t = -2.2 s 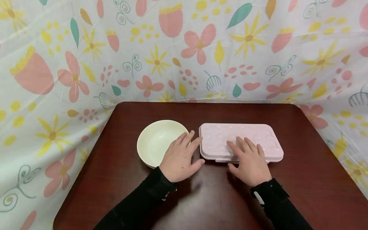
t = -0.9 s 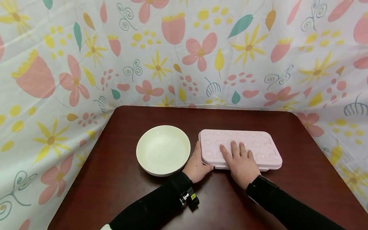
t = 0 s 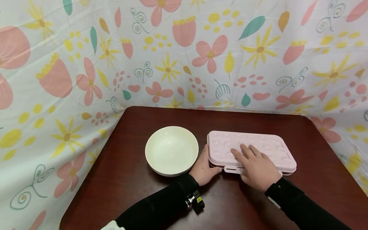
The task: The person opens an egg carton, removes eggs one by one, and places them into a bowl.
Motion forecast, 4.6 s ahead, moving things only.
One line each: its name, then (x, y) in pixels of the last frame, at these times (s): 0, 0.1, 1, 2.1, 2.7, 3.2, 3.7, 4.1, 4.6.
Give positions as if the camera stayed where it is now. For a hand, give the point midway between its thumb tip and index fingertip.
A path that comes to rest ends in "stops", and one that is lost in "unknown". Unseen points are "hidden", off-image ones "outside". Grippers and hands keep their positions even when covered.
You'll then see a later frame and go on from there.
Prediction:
pink plastic egg carton with hinged lid: (251, 152) (252, 152) (252, 147) (252, 138) (247, 136) stops
left hand: (221, 155) (222, 155) (222, 167) (223, 168) unknown
right hand: (243, 160) (244, 159) (253, 139) (247, 108) (245, 108) (244, 109) (245, 108) (247, 107) (232, 131)

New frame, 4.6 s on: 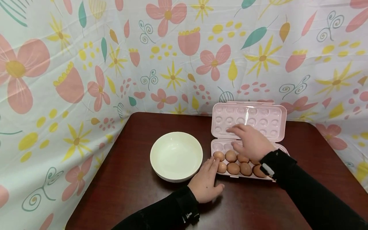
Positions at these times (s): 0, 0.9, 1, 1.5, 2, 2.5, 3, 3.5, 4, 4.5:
brown egg: (222, 167) (220, 167) (220, 168) (222, 167) (220, 165) (209, 159) (196, 161) (181, 162) (177, 166) (176, 168)
left hand: (226, 171) (227, 170) (227, 170) (228, 173) (225, 165) (216, 160) (202, 161) (186, 161) (184, 162) (196, 156)
right hand: (235, 136) (225, 165) (225, 165) (225, 167) (226, 163) (215, 156) (213, 159) (218, 161) (217, 162) (224, 161)

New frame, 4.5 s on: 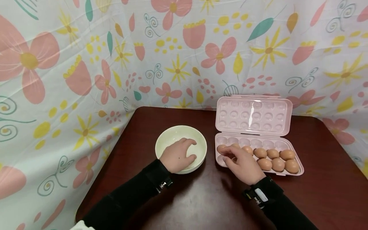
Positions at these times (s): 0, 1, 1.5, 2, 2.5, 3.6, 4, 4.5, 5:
brown egg: (222, 149) (221, 149) (222, 150) (219, 144) (210, 143) (203, 138) (195, 139) (194, 145) (193, 145)
left hand: (201, 149) (221, 147) (221, 146) (221, 145) (220, 143) (211, 140) (200, 142) (198, 147) (197, 144)
right hand: (228, 154) (225, 146) (229, 149) (224, 143) (215, 137) (216, 139) (217, 142) (218, 145) (221, 145)

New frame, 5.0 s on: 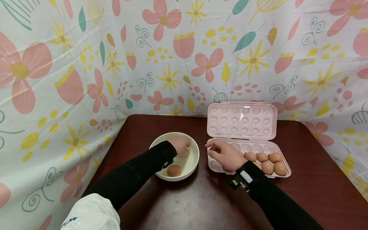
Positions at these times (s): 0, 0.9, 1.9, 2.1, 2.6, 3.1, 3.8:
brown egg: (227, 169) (227, 169) (225, 165) (225, 161) (214, 158) (211, 157) (206, 154)
left hand: (189, 149) (214, 154) (219, 162) (219, 161) (220, 160) (218, 159) (214, 156)
right hand: (213, 150) (227, 152) (228, 162) (226, 159) (219, 152) (213, 151) (208, 148)

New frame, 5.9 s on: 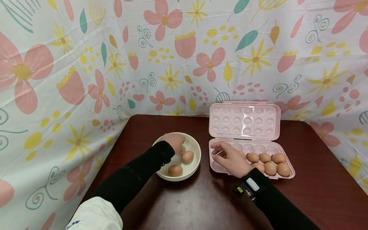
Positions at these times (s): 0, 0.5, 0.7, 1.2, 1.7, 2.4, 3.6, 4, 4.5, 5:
brown egg: (226, 154) (226, 154) (226, 154) (226, 154) (224, 154) (226, 154) (211, 151) (209, 149) (203, 147) (185, 140)
left hand: (184, 147) (200, 146) (206, 149) (216, 155) (225, 160) (226, 162) (219, 152) (216, 151) (210, 146) (191, 140)
right hand: (218, 152) (224, 150) (229, 148) (230, 148) (231, 155) (231, 152) (213, 146) (210, 146) (214, 146) (217, 148)

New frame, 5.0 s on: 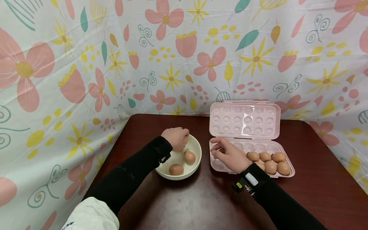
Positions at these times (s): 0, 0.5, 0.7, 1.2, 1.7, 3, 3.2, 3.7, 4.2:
brown egg: (186, 139) (188, 144) (188, 146) (188, 150) (186, 149) (187, 153) stops
left hand: (192, 139) (192, 143) (192, 145) (191, 147) (191, 146) (232, 165) (233, 166) (228, 163) (226, 157)
right hand: (218, 147) (219, 149) (219, 150) (219, 153) (220, 154) (242, 150) (242, 149) (242, 152) (236, 144)

